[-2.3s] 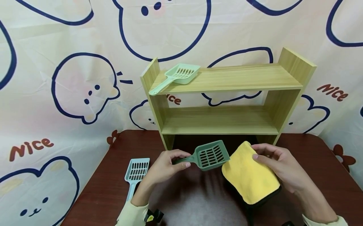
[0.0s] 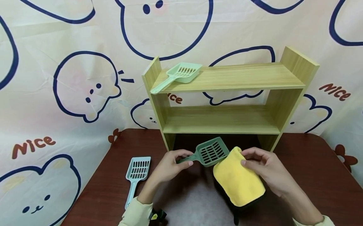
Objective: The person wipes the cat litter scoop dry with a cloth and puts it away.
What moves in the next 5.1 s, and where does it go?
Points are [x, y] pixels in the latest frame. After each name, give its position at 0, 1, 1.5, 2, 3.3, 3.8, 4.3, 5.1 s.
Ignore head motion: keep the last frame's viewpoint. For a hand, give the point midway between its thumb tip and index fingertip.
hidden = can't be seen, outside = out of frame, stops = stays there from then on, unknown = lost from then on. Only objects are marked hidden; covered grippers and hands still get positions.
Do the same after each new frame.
dark green litter scoop: [208, 153] [213, 152] [212, 151] [207, 151] [212, 149] [210, 151] [201, 148] [204, 120]
yellow cloth: [238, 178] [227, 184] [229, 183] [233, 179] [238, 175] [246, 171] [249, 175] [247, 187]
left hand: [191, 160] [195, 159] [195, 158] [190, 159] [194, 159] [190, 161] [182, 161] [178, 133]
right hand: [236, 159] [224, 167] [228, 164] [232, 161] [238, 156] [248, 152] [252, 154] [250, 165]

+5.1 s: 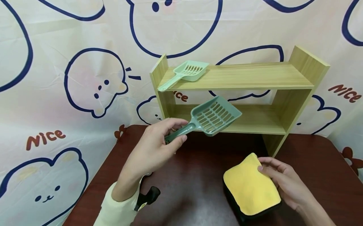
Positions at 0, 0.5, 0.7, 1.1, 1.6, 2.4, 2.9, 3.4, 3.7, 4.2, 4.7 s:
dark green litter scoop: [210, 119] [214, 88] [213, 79] [217, 73] stops
left hand: [184, 131] [190, 100] [194, 91] [201, 82] [203, 80] [183, 100] [163, 131] [145, 150] [138, 163] [134, 174] [133, 180]

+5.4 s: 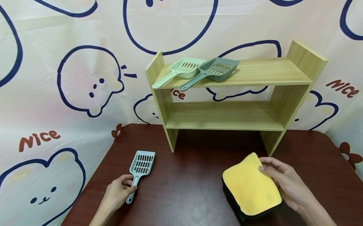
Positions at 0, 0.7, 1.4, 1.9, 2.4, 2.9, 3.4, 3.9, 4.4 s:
yellow cloth: [251, 186] [252, 186] [253, 185] [253, 181] [251, 178] [249, 176] [251, 175] [256, 173] [255, 185]
light blue litter scoop: [141, 166] [143, 167] [149, 167] [170, 168] [193, 167] [212, 166] [219, 166] [212, 162] [208, 161]
left hand: [132, 182] [130, 181] [133, 180] [153, 177] [173, 174] [191, 171] [197, 170] [194, 166] [192, 165]

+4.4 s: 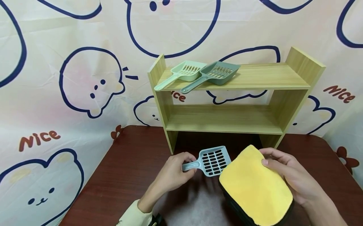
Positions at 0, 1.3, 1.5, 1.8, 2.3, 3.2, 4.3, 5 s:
yellow cloth: [255, 187] [232, 183] [233, 183] [236, 179] [240, 179] [234, 184] [239, 183] [237, 184]
light blue litter scoop: [210, 162] [217, 166] [217, 166] [218, 163] [218, 163] [219, 165] stops
left hand: [192, 167] [209, 173] [208, 173] [207, 172] [205, 171] [209, 173] [203, 173] [206, 173]
right hand: [255, 156] [224, 160] [223, 163] [234, 159] [239, 158] [231, 164] [234, 163] [230, 164]

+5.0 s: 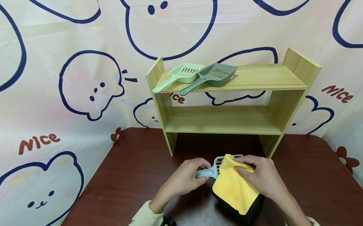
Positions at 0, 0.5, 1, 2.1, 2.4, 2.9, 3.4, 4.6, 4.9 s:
yellow cloth: [236, 185] [246, 175] [255, 168] [256, 165] [253, 166] [249, 167] [246, 171] [230, 176] [229, 177]
light blue litter scoop: [218, 168] [215, 161] [208, 157] [204, 156] [205, 156] [207, 156] [212, 159] [220, 154] [220, 154]
left hand: [205, 174] [198, 167] [190, 163] [184, 162] [186, 162] [188, 162] [192, 163] [200, 160] [201, 160]
right hand: [230, 165] [245, 156] [256, 151] [258, 148] [254, 150] [250, 150] [245, 152] [234, 152] [233, 154]

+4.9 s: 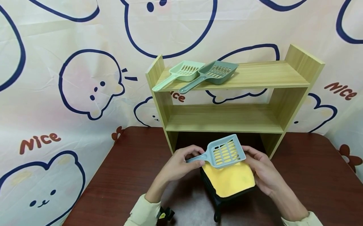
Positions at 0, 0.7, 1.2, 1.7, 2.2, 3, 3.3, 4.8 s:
yellow cloth: [230, 176] [245, 171] [241, 173] [234, 175] [232, 177] [248, 170] [244, 170] [245, 169]
light blue litter scoop: [221, 153] [215, 159] [218, 157] [220, 153] [221, 153] [216, 158] stops
right hand: [234, 153] [245, 152] [240, 151] [236, 150] [235, 151] [247, 149] [243, 150] [243, 148]

